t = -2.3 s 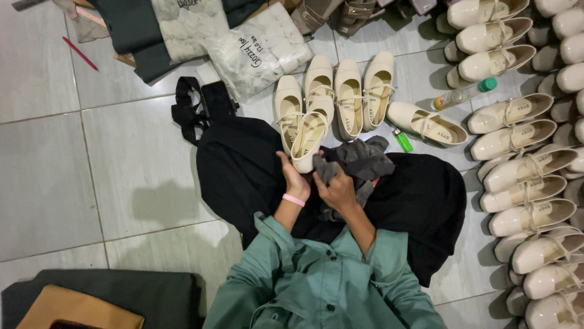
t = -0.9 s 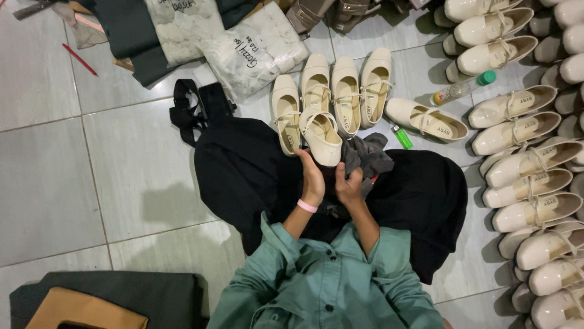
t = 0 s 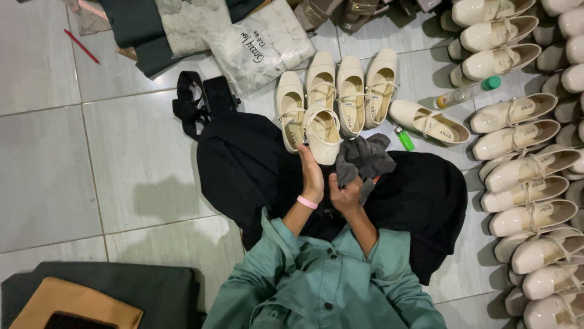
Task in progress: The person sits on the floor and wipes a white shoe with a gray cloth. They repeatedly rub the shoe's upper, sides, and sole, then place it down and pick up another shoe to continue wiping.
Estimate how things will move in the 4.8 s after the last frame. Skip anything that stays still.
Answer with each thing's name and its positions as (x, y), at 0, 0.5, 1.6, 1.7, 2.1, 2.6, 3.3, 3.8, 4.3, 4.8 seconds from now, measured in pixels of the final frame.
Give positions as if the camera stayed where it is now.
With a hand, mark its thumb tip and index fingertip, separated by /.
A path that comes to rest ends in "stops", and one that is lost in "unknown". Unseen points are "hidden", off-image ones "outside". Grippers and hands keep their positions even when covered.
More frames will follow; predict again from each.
white strapped shoe: (322, 136) (325, 137) (318, 148) (321, 151) (324, 138) (333, 155) (324, 177) (328, 181) (333, 175) (335, 183)
gray cloth: (364, 159) (365, 161) (361, 163) (363, 161) (358, 168) (364, 167) (366, 167) (368, 170) (376, 173) (405, 158)
left hand: (300, 148)/(303, 138) (306, 147)/(318, 144) (297, 159)/(313, 159) (298, 160)/(312, 162) (278, 158)/(302, 154) (288, 183)/(306, 171) (318, 210)/(309, 177) (321, 214)/(307, 176) (326, 193)/(334, 186) (320, 198)/(333, 188)
right hand: (333, 173)/(335, 172) (331, 173)/(338, 169) (313, 188)/(324, 180) (330, 168)/(336, 170) (326, 208)/(334, 196) (334, 195)/(336, 186) (320, 189)/(336, 194) (334, 205)/(340, 205) (404, 154)/(409, 163) (461, 102)/(492, 106)

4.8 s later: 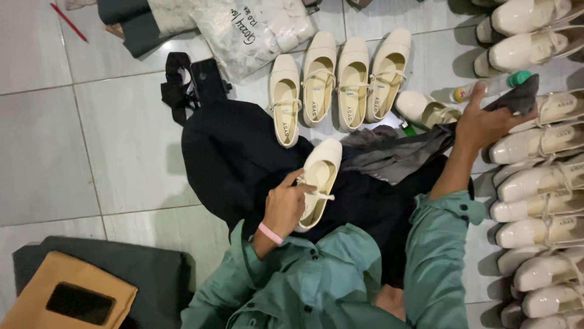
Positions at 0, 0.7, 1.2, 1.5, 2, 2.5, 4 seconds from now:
gray cloth: (406, 149) (403, 141) (395, 141) (391, 142) (391, 139) (361, 168) (357, 164)
clear bottle with green cap: (491, 87) (494, 84) (499, 107) (504, 112) (459, 75) (449, 77) (449, 77)
left hand: (299, 198)/(314, 188) (299, 200)/(312, 192) (299, 191)/(307, 185) (300, 191)/(307, 185) (309, 194)/(299, 191) (303, 196)/(296, 166) (302, 198)/(296, 167)
right hand: (481, 90)/(518, 98) (503, 79)/(511, 92) (533, 125)/(517, 122) (520, 128)/(510, 112) (470, 64)/(479, 75) (316, 203)/(322, 197) (312, 197)/(319, 197)

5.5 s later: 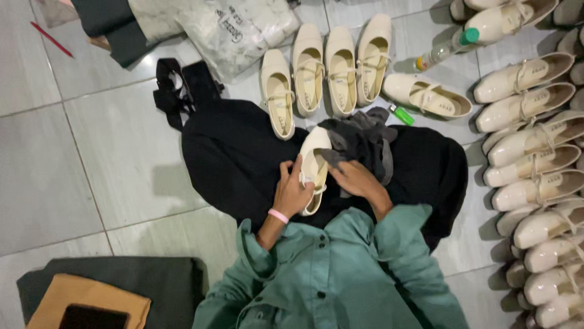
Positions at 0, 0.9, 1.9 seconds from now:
right hand: (332, 171)/(341, 175) (323, 182)/(331, 186) (352, 157)/(354, 170)

